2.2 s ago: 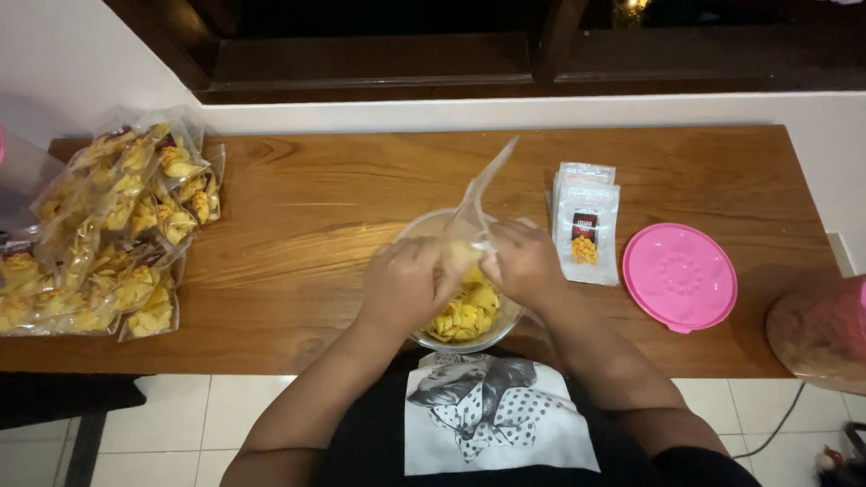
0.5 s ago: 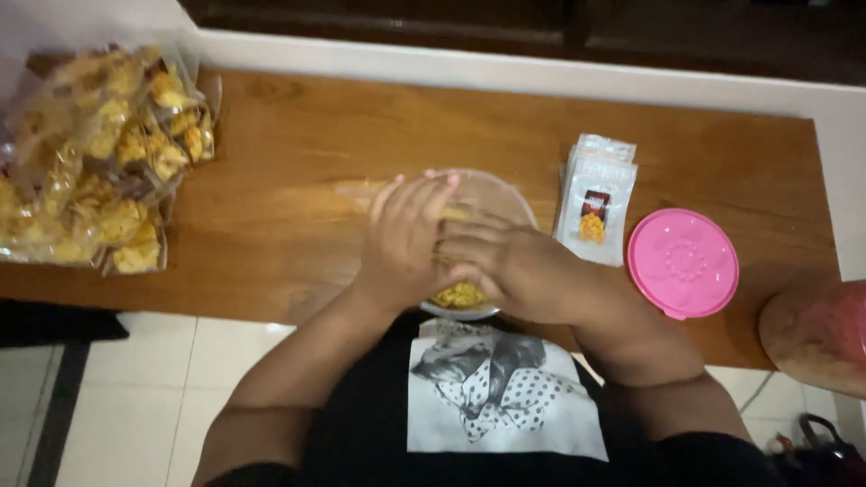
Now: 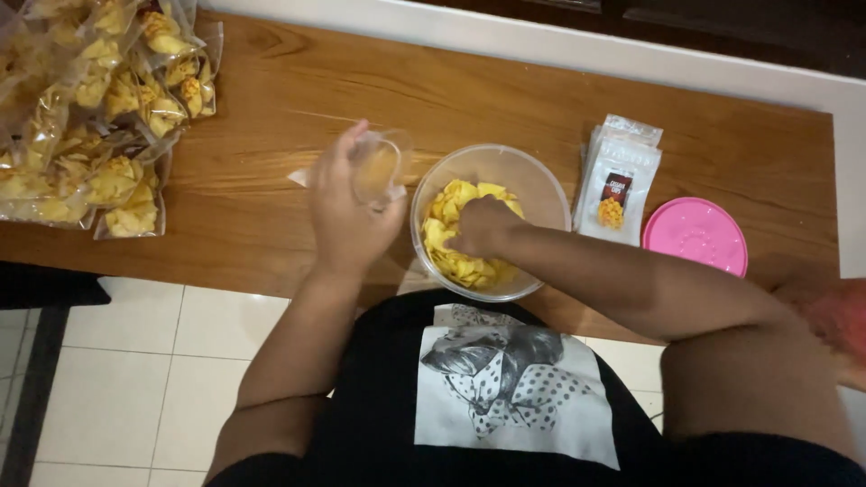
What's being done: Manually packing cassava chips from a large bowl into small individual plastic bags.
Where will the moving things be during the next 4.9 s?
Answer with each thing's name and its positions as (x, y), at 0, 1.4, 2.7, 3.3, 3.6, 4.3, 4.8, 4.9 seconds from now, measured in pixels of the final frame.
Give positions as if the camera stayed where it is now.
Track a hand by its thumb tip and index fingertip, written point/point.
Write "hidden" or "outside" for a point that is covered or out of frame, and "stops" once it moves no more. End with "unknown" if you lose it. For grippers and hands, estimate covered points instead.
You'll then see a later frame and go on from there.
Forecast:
clear plastic bag with chip label: (365, 170) (417, 209) (482, 230) (479, 230) (482, 230) (475, 231) stops
handful of yellow cassava chips: hidden (529, 193) (546, 192) (509, 215) (505, 219) hidden hidden hidden
left hand: (390, 193)/(357, 128) (451, 257)/(413, 164) (492, 255)/(484, 192) (495, 252)/(485, 190) (494, 255)/(484, 191) (496, 246)/(475, 182) stops
right hand: (442, 244)/(473, 230) (505, 207)/(519, 175) (501, 182)/(517, 169) (499, 223)/(500, 199) (489, 233)/(506, 186) (531, 187)/(525, 167) (503, 221)/(497, 204) (501, 224)/(493, 207)

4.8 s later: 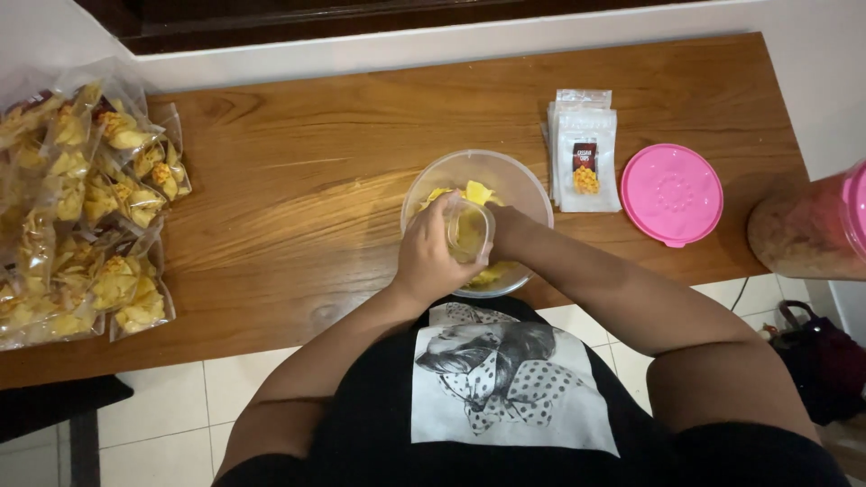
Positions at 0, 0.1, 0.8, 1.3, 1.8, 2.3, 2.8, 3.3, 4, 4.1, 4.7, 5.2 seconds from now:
handful of yellow cassava chips: hidden hidden (531, 198) (526, 206) (492, 224) (499, 214) (481, 223) hidden hidden hidden hidden hidden
right hand: (491, 218)/(481, 204) (490, 221)/(479, 207) (534, 215)/(528, 181) (515, 226)/(510, 198) (479, 240)/(476, 217) (485, 227)/(485, 215) (488, 233)/(487, 219) (509, 205)/(509, 188) (491, 193)/(484, 173) (491, 190)/(485, 170) (482, 228)/(476, 214) (492, 197)/(495, 188)

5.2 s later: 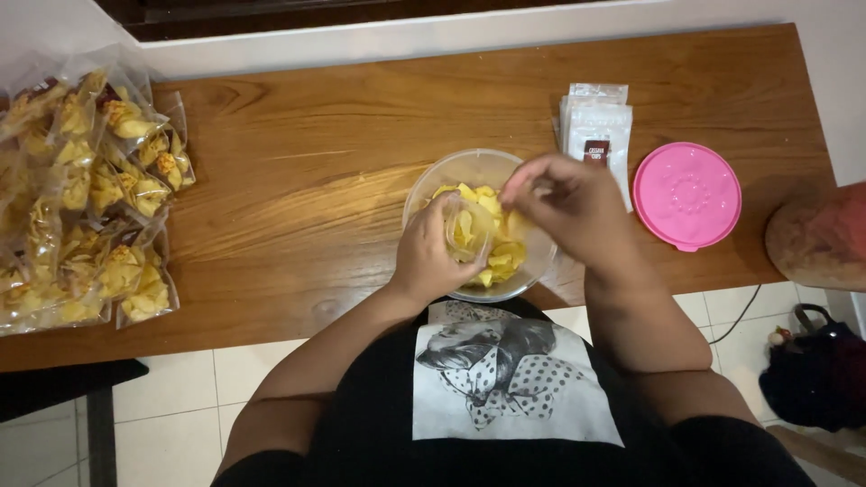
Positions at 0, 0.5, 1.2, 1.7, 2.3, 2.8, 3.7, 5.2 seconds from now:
handful of yellow cassava chips: hidden hidden hidden hidden (511, 216) (516, 203) (509, 211) (478, 206)
right hand: (498, 200)/(502, 190) (493, 210)/(493, 196) (499, 188)/(478, 191) (479, 262)/(480, 239) (499, 240)/(495, 217) (501, 212)/(497, 195) (498, 230)/(484, 209) (498, 209)/(461, 182)

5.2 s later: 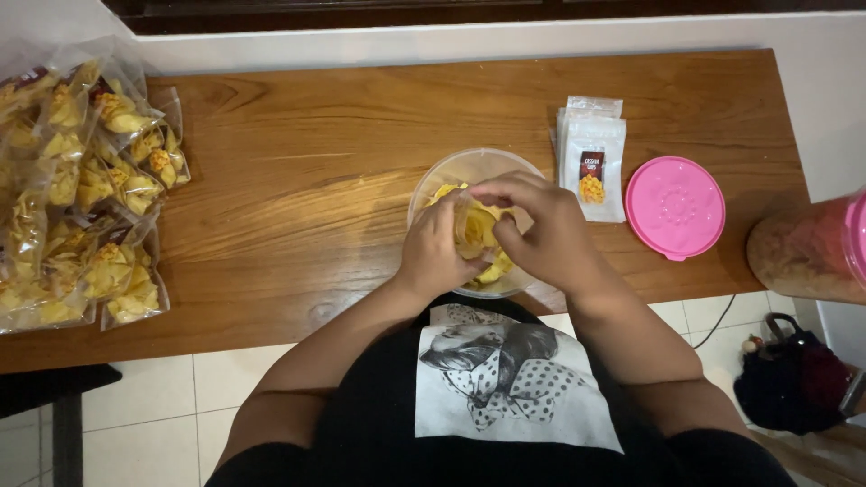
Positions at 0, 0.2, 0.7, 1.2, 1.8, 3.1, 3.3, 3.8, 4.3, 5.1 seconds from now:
clear plastic bag with chip label: (474, 230) (476, 230) (506, 231) (481, 215) (496, 240) (529, 234) (509, 242) (323, 230) outside outside
left hand: (494, 249)/(464, 193) (500, 255)/(465, 192) (509, 282)/(513, 211) (505, 237)/(490, 190) (516, 257)/(509, 195) (528, 271)/(499, 168) (495, 271)/(484, 223) (324, 283)/(319, 234) (7, 215)/outside (186, 238)/(184, 214)
right hand: (506, 217)/(472, 190) (511, 212)/(496, 188) (538, 196)/(544, 191) (534, 237)/(533, 173) (505, 244)/(502, 231) (592, 193)/(599, 189) (584, 201)/(581, 187) (370, 268)/(390, 260) (20, 161)/(59, 159) (217, 268)/(217, 247)

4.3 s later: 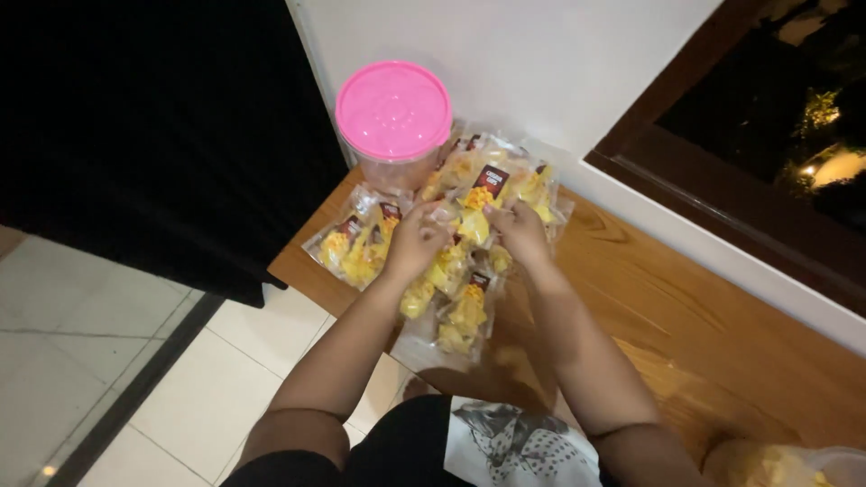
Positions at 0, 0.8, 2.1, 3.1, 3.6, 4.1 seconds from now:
left hand: (449, 234)/(440, 204) (587, 353)/(589, 330) outside outside outside outside
right hand: (486, 209)/(499, 217) (570, 380)/(571, 358) outside outside outside outside

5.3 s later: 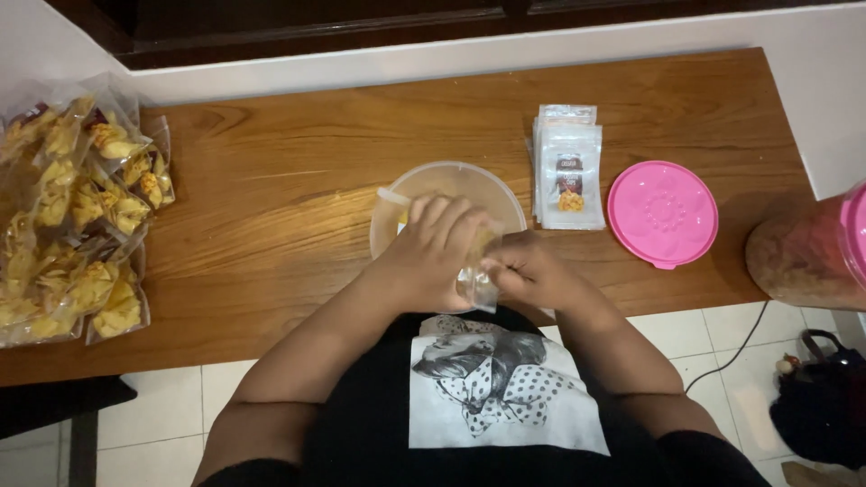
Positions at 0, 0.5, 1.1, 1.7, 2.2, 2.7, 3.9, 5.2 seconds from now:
clear plastic bag with chip label: (460, 257) (503, 211) (505, 207) (506, 213) (406, 193) (376, 177) (463, 239) (393, 204)
left hand: (475, 286)/(491, 221) (470, 255)/(467, 254) (461, 237)/(463, 255) (463, 246)/(464, 268) (455, 253)/(461, 201) (435, 221)/(444, 177) (483, 278)/(476, 193) (424, 207)/(390, 167)
right hand: (483, 265)/(503, 283) (466, 262)/(477, 268) (456, 254)/(474, 248) (465, 261)/(481, 259) (462, 258)/(476, 250) (412, 267)/(430, 230) (477, 270)/(464, 271) (432, 284)/(422, 238)

